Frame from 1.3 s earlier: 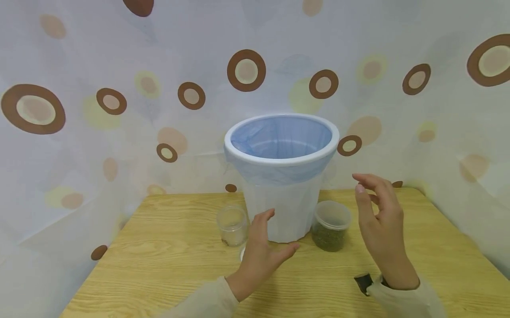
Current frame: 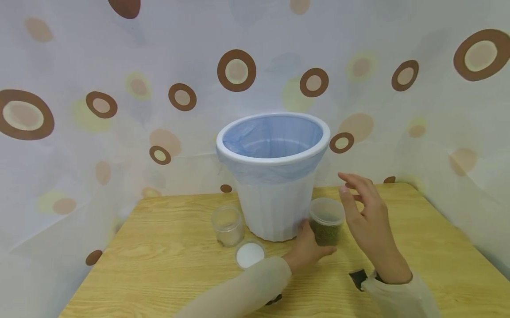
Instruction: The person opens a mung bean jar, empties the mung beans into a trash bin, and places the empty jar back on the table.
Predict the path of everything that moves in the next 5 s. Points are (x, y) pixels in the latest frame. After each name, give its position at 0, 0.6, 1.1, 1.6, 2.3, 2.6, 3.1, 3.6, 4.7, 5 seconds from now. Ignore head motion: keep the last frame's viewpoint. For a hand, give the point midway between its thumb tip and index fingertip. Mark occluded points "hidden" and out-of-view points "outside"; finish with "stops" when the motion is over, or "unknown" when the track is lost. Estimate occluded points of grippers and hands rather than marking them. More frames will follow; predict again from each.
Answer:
clear plastic jar of mung beans: (326, 224) (331, 222) (330, 220) (331, 225) (328, 232) (320, 232) (303, 229) (292, 228) (283, 225) (282, 225)
translucent plastic jar lid: (328, 210) (332, 209) (331, 208) (332, 213) (327, 217) (321, 217) (302, 214) (292, 213) (285, 210) (285, 210)
left hand: (325, 229) (330, 222) (332, 220) (334, 224) (331, 229) (325, 229) (310, 227) (299, 226) (292, 225) (287, 224)
right hand: (342, 181) (345, 181) (343, 182) (342, 181) (339, 181) (336, 182) (333, 183) (331, 185) (325, 187) (319, 190)

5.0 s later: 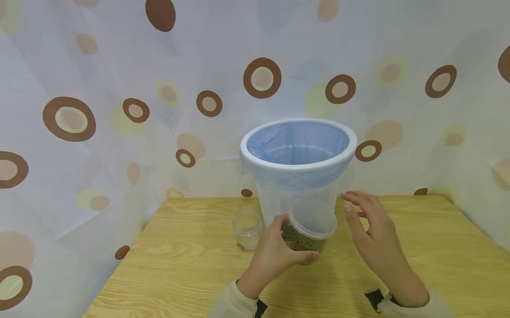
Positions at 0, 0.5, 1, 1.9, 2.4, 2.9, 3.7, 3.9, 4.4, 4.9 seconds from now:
clear plastic jar of mung beans: (307, 232) (307, 231) (311, 232) (316, 240) (317, 240) (316, 246) (317, 260) (318, 265) (318, 275) (316, 260)
translucent plastic jar lid: (313, 217) (312, 217) (318, 218) (322, 226) (321, 226) (323, 229) (324, 238) (325, 242) (326, 250) (323, 237)
left hand: (311, 232) (310, 232) (313, 235) (322, 241) (322, 242) (326, 244) (324, 255) (324, 261) (321, 271) (321, 254)
right hand: (346, 199) (328, 209) (321, 211) (318, 216) (316, 218) (317, 220) (318, 230) (318, 234) (322, 239) (324, 228)

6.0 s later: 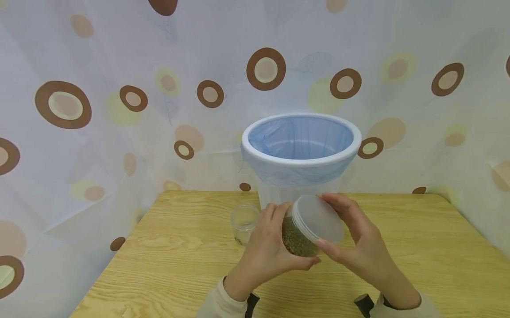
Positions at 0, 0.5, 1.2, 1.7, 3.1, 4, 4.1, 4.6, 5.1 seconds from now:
clear plastic jar of mung beans: (308, 231) (311, 234) (312, 235) (314, 236) (315, 239) (313, 237) (312, 236) (307, 229) (302, 224)
translucent plastic jar lid: (319, 219) (326, 224) (328, 226) (328, 227) (331, 227) (339, 220) (340, 218) (357, 215) (362, 209)
left hand: (310, 230) (315, 234) (315, 237) (316, 238) (318, 242) (318, 239) (317, 239) (313, 229) (307, 224)
right hand: (325, 216) (324, 211) (322, 215) (322, 218) (325, 220) (335, 213) (338, 211) (353, 205) (363, 200)

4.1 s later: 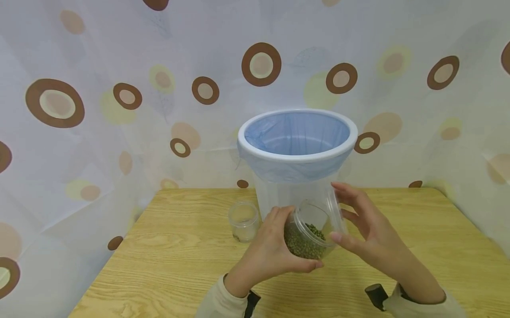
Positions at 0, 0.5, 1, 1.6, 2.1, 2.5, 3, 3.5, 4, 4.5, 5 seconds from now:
clear plastic jar of mung beans: (309, 232) (304, 225) (299, 220) (294, 216) (293, 215) stops
translucent plastic jar lid: (336, 214) (353, 210) (358, 205) (364, 198) (362, 202) (358, 209) (353, 220) (347, 229) (342, 233) (338, 236) (337, 239)
left hand: (314, 234) (309, 225) (304, 220) (300, 217) stops
right hand: (334, 207) (349, 200) (359, 195) (365, 191) (364, 195) (360, 205) (353, 216) (349, 221) (344, 225) (340, 228) (339, 230)

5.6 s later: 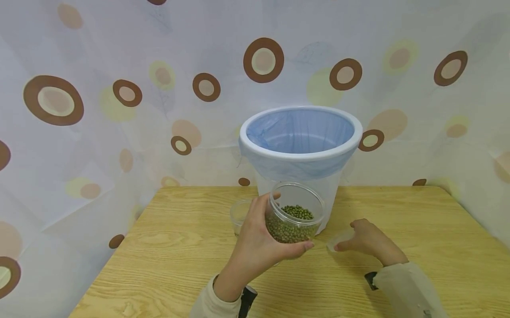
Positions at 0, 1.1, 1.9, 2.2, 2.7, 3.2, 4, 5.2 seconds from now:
right hand: (345, 232) (341, 245) (338, 241) (339, 240) (340, 237) (348, 221) (359, 188) (371, 124)

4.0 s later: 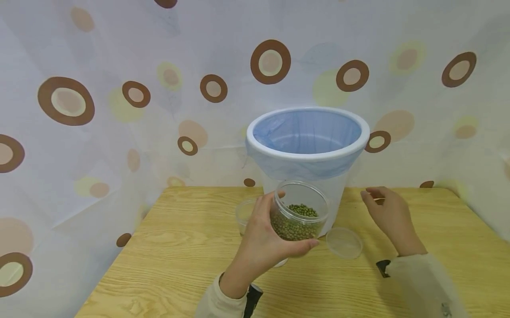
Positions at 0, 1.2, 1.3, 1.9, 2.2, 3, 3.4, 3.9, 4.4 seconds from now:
clear plastic jar of mung beans: (299, 212) (301, 215) (302, 215) (301, 213) (301, 213) (299, 208) (284, 199) (264, 185) (247, 158)
left hand: (305, 213) (306, 215) (307, 215) (307, 214) (307, 214) (305, 210) (291, 201) (272, 186) (254, 163)
right hand: (366, 189) (379, 125) (376, 121) (365, 124) stops

